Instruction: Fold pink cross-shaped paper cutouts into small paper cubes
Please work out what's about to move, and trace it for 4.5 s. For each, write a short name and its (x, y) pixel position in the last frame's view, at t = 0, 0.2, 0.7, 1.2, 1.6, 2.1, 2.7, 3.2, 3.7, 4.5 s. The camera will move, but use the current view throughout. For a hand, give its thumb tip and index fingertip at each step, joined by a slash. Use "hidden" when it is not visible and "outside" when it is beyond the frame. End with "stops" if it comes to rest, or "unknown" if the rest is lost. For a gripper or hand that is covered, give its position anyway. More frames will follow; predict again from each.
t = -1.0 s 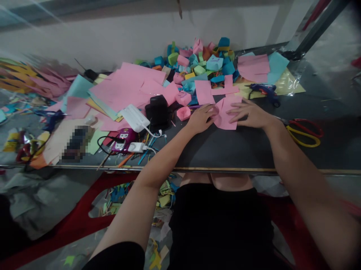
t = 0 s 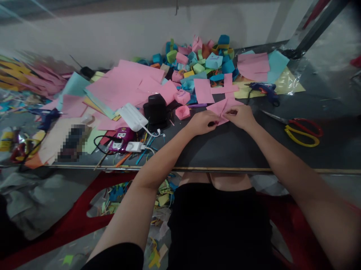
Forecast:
left hand: (214, 124)/(221, 122) (214, 125)/(221, 127) (215, 127)/(219, 128) (221, 128)/(216, 130) (223, 130)/(217, 132) (215, 120)/(222, 120) (215, 123)/(220, 125) (213, 124)/(221, 126) (212, 127)/(219, 127) (217, 122)/(220, 113)

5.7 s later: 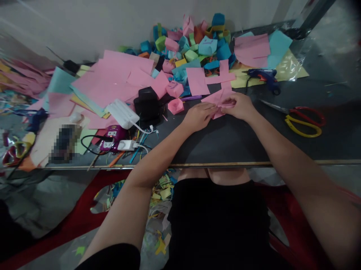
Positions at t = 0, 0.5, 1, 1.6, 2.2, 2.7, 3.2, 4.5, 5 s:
folded pink paper sheet: (219, 101) (219, 103) (227, 108) (225, 114) (220, 100) (219, 103) (219, 105) (218, 112) (218, 112)
left hand: (209, 115)/(218, 111) (211, 124)/(213, 123) (205, 120)/(212, 121) (213, 116)/(208, 102) (212, 97)/(207, 100) (216, 102)/(212, 104) (217, 102)/(212, 104) (207, 95)/(206, 99) (204, 95)/(202, 98)
right hand: (219, 110)/(219, 104) (219, 111)/(226, 100) (238, 98)/(237, 87) (220, 113)/(223, 109) (219, 95)/(221, 98) (215, 98)/(222, 102) (213, 103)/(222, 105) (213, 110)/(217, 104) (213, 111)/(218, 104)

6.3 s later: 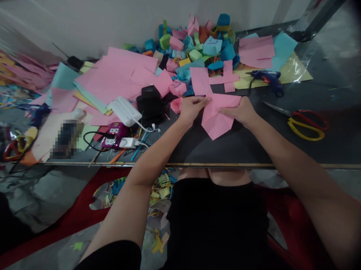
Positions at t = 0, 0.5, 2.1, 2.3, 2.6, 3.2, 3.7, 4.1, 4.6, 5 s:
folded pink paper sheet: (219, 113) (220, 111) (217, 124) (217, 119) (217, 117) (218, 116) (220, 115) (219, 121) (214, 128) (215, 127)
left hand: (213, 97)/(208, 101) (216, 99)/(210, 106) (217, 116)/(212, 115) (216, 108)/(211, 111) (217, 108)/(213, 110) (214, 105)/(211, 110) (214, 113)/(210, 115) (209, 108)/(215, 105) (217, 121)/(220, 115) (220, 124)/(224, 110)
right hand: (215, 111)/(220, 102) (214, 109)/(221, 99) (217, 102)/(224, 107) (217, 109)/(222, 111) (214, 114)/(222, 114) (214, 115)/(233, 114) (218, 114)/(230, 113) (217, 119)/(222, 114) (210, 116)/(211, 96) (219, 129)/(220, 90)

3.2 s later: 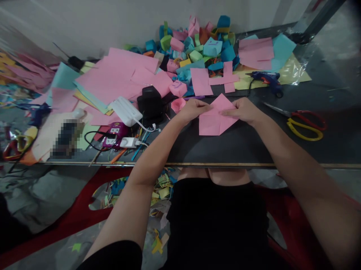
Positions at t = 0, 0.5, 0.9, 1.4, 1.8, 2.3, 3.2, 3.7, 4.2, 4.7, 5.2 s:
folded pink paper sheet: (218, 116) (220, 115) (219, 121) (214, 129) (215, 127) (215, 127) (211, 117) stops
left hand: (214, 106)/(211, 111) (214, 113)/(210, 115) (209, 109)/(215, 106) (217, 121)/(220, 116) (220, 125)/(224, 110) (218, 122)/(225, 114) (201, 122)/(214, 112) (206, 127)/(217, 108) (203, 124)/(204, 119) (201, 125)/(206, 123) (201, 127)/(204, 124)
right hand: (215, 115)/(233, 114) (218, 115)/(230, 114) (217, 119)/(222, 114) (210, 116)/(211, 96) (219, 130)/(220, 91) (223, 138)/(218, 96) (214, 121)/(217, 124) (215, 122)/(216, 124) (214, 121)/(215, 121) (215, 121)/(216, 121) (215, 120)/(215, 117)

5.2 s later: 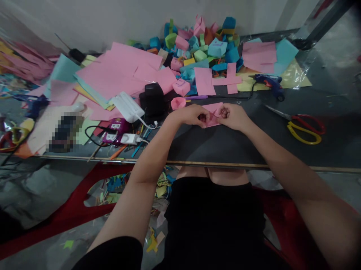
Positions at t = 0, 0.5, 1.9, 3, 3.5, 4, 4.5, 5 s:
folded pink paper sheet: (213, 115) (215, 112) (215, 112) (215, 112) (217, 112) (218, 113) stops
left hand: (203, 126)/(206, 124) (205, 120)/(214, 116) (205, 120)/(209, 118) unknown
right hand: (217, 120)/(217, 117) (219, 117)/(214, 116) (214, 118)/(216, 117) (213, 115)/(213, 113) (210, 121)/(215, 105) (225, 120)/(234, 95) (221, 116)/(219, 114) (220, 116)/(220, 113)

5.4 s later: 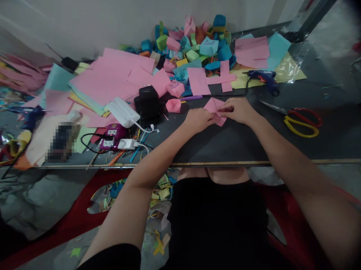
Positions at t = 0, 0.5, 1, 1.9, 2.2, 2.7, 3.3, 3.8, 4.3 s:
left hand: (216, 121)/(211, 120) (216, 120)/(214, 116) (215, 121)/(215, 117) (209, 119)/(207, 113) (207, 115)/(207, 107) (207, 114)/(201, 104) (212, 105)/(212, 99) (213, 100)/(209, 104) (217, 103)/(208, 111)
right hand: (216, 113)/(215, 112) (216, 114)/(215, 112) (216, 114)/(216, 111) (217, 119)/(214, 111) (216, 109)/(219, 101) (214, 110)/(219, 97) (219, 96)/(217, 96) (217, 97)/(215, 102) (215, 97)/(218, 100)

